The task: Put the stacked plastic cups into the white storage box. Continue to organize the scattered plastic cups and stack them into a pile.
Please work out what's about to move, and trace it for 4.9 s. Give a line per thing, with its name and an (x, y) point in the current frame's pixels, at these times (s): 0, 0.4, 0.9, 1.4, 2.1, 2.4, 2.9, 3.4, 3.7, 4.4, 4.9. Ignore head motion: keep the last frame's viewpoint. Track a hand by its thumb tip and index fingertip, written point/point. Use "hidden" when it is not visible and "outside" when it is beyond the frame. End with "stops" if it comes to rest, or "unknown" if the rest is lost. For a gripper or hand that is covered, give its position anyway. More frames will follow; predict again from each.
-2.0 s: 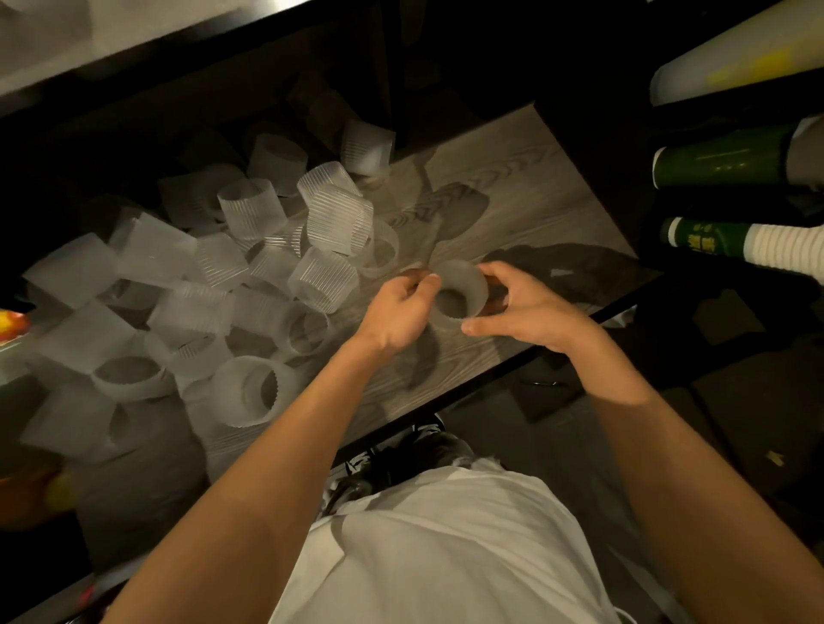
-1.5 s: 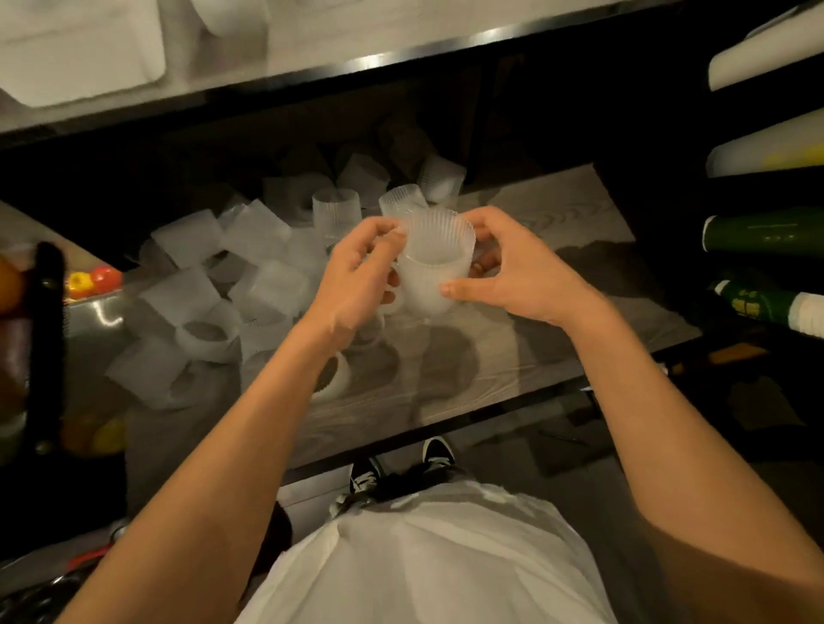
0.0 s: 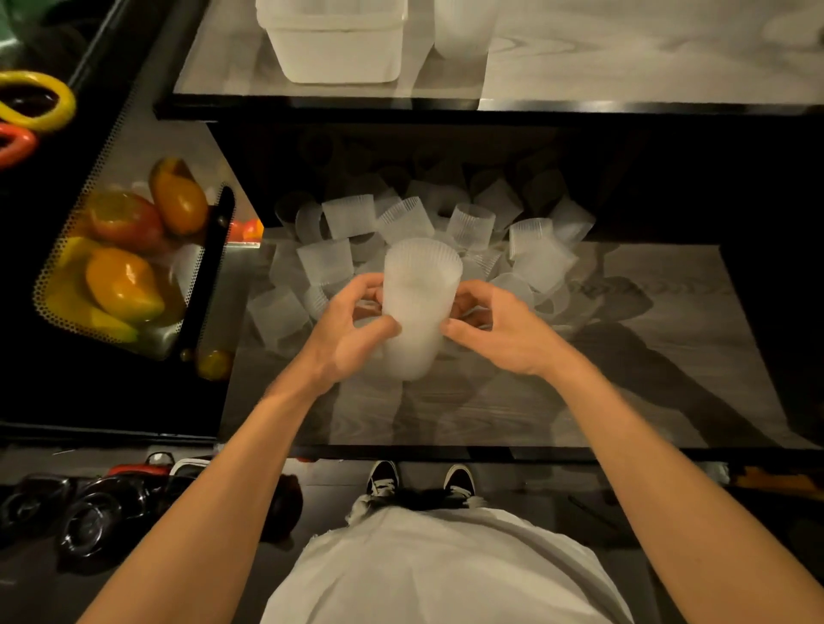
stack of translucent plastic cups: (418, 306) (453, 110) outside outside outside outside outside outside outside outside outside
short stack of translucent plastic cups: (463, 26) (463, 26) (463, 26) (463, 26) (463, 26) (466, 24) outside outside outside hidden hidden
left hand: (401, 321)/(402, 277) (419, 118)/(430, 59) outside outside outside outside outside outside outside outside (380, 216)/(367, 197)
right hand: (440, 325)/(438, 300) (484, 115)/(481, 99) outside outside outside outside outside outside outside outside (425, 208)/(427, 166)

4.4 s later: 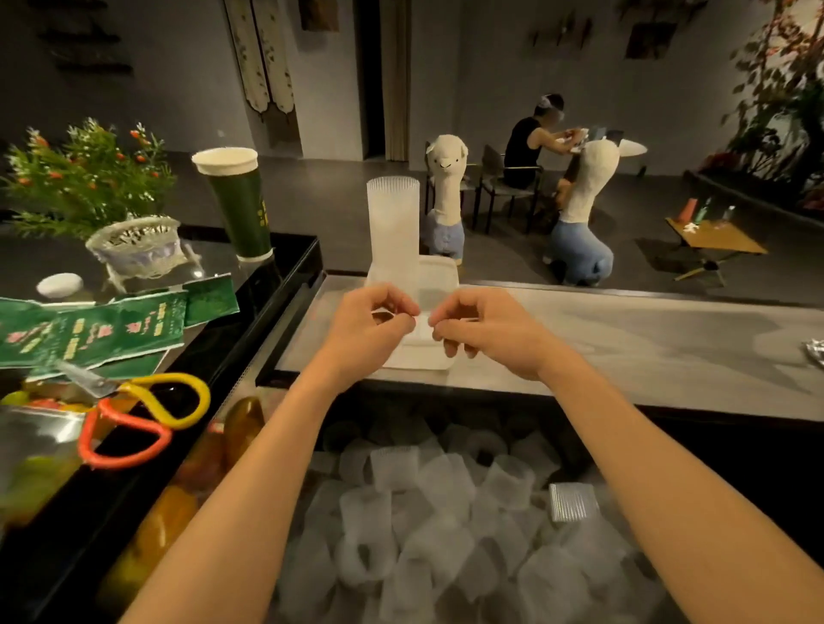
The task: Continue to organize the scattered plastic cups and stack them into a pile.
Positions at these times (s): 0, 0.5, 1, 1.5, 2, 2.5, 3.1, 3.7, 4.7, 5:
ribbed translucent plastic cup: hidden (443, 486) (442, 482) (451, 611) outside outside stops
ribbed translucent plastic cup: hidden hidden hidden hidden (408, 601) (418, 601) outside outside hidden hidden
left hand: (410, 319)/(417, 313) (426, 489)/(414, 460) (428, 485)/(406, 452) (419, 574)/(425, 567) outside (398, 590)/(390, 558) outside outside outside outside
right hand: (439, 328)/(431, 326) (469, 481)/(470, 434) (452, 491)/(458, 443) outside/(473, 583) outside (443, 623)/(443, 591) outside outside outside outside

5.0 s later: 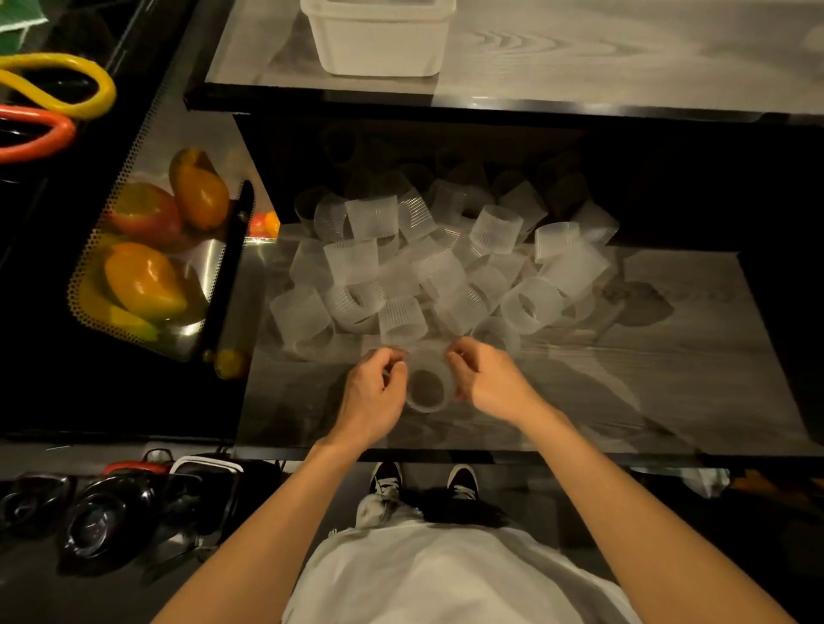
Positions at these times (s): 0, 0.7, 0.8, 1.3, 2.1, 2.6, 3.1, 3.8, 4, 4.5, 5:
ribbed translucent plastic cup: (403, 320) (401, 321) (404, 323) (427, 386) hidden hidden hidden hidden hidden hidden hidden
ribbed translucent plastic cup: hidden hidden hidden (422, 320) (445, 367) hidden hidden hidden hidden hidden hidden
ribbed translucent plastic cup: (497, 337) (497, 337) (497, 337) (497, 337) (497, 337) (497, 337) (498, 343) (445, 378) (445, 373) hidden hidden
left hand: (403, 359)/(410, 358) (390, 340)/(381, 322) (386, 330)/(385, 315) (400, 363)/(411, 355) (420, 347)/(426, 336) (438, 348)/(431, 330) (474, 332)/(471, 319) (420, 357)/(427, 347) (419, 368)/(424, 351) (439, 298)/(440, 297) (413, 273)/(427, 291)
right hand: (448, 353)/(445, 365) (434, 349)/(420, 318) (431, 335)/(426, 311) (456, 373)/(456, 368) (478, 359)/(474, 356) (496, 366)/(495, 353) (512, 352)/(499, 347) (470, 370)/(469, 369) (466, 378)/(470, 367) (469, 311)/(439, 246) (451, 299)/(426, 248)

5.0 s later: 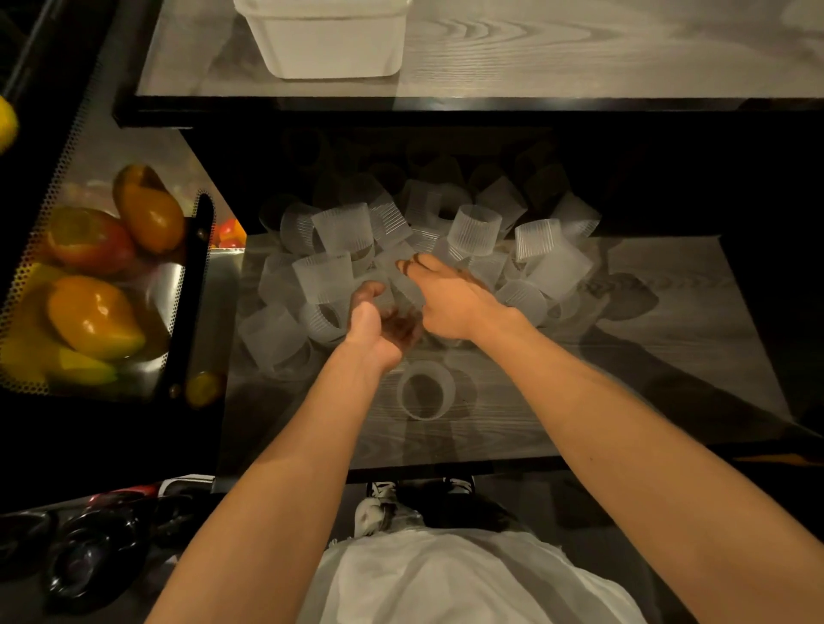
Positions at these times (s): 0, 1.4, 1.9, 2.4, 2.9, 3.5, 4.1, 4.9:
ribbed translucent plastic cup: (404, 286) (427, 381) hidden hidden hidden hidden hidden hidden
ribbed translucent plastic cup: (446, 318) (446, 318) (449, 318) (428, 325) (424, 372) hidden hidden hidden
ribbed translucent plastic cup: (323, 277) (323, 277) (323, 277) (323, 277) (323, 277) (323, 277) (342, 284) (377, 318)
left hand: (390, 285)/(405, 303) (396, 359)/(406, 358) (436, 327)/(431, 303) (425, 327)/(401, 290) (416, 405)/(411, 346) (329, 334)/(279, 276) (345, 334)/(312, 292) (393, 342)/(353, 308)
right hand: (431, 311)/(401, 258) (456, 418)/(456, 365) (463, 344)/(462, 337) (443, 347)/(446, 318) (449, 404)/(448, 363) (339, 300)/(363, 270) (332, 278)/(360, 262) (381, 324)/(388, 265)

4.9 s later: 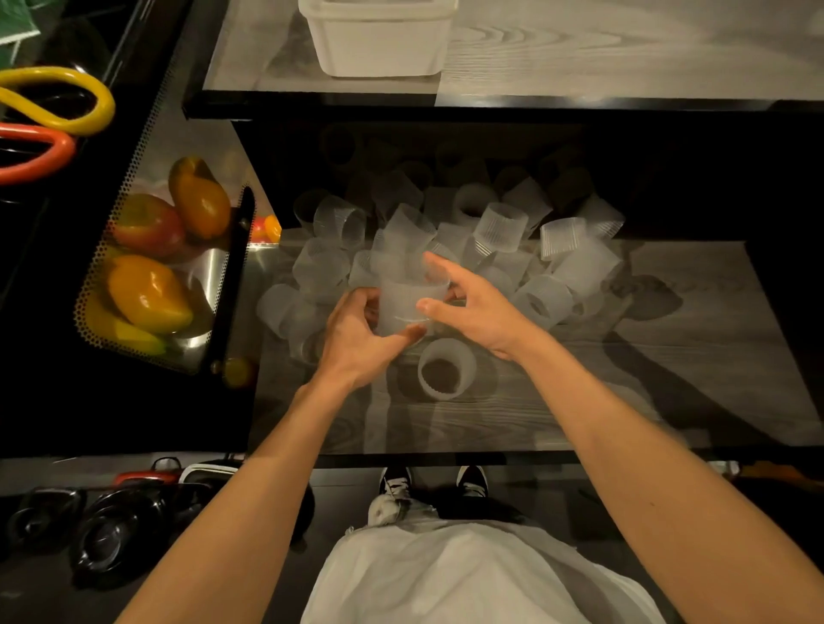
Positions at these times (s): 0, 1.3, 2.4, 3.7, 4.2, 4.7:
ribbed translucent plastic cup: (409, 304) (451, 368) hidden hidden hidden hidden
ribbed translucent plastic cup: hidden (416, 316) (434, 285) (447, 371) hidden hidden
ribbed translucent plastic cup: hidden (373, 282) (373, 282) (373, 282) (374, 279) (366, 316)
left hand: (425, 326)/(387, 294) (456, 405)/(436, 349) (405, 305)/(410, 287) (388, 341)/(383, 325) (372, 298)/(348, 261) (365, 342)/(346, 314)
right hand: (414, 308)/(421, 254) (465, 405)/(460, 342) (454, 270)/(446, 265) (461, 326)/(459, 325) (388, 292)/(400, 257) (368, 340)/(375, 301)

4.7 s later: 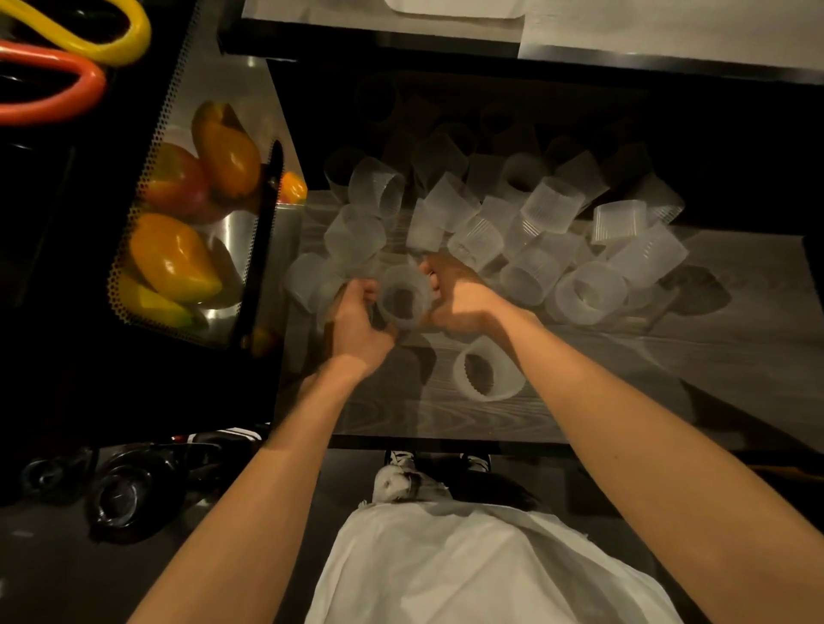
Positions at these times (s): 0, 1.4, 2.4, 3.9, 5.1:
ribbed translucent plastic cup: hidden (388, 322) (393, 329) (506, 363) hidden
ribbed translucent plastic cup: (331, 299) (392, 312) hidden hidden hidden
ribbed translucent plastic cup: (309, 279) (309, 279) (388, 302) (508, 335) (541, 355)
left hand: (402, 323)/(385, 292) (353, 317)/(351, 304) (348, 294)/(354, 292) (481, 307)/(489, 312) (522, 297)/(527, 302)
right hand: (407, 322)/(414, 279) (412, 327)/(408, 299) (409, 274)/(397, 277) (533, 328)/(535, 325) (622, 309)/(613, 320)

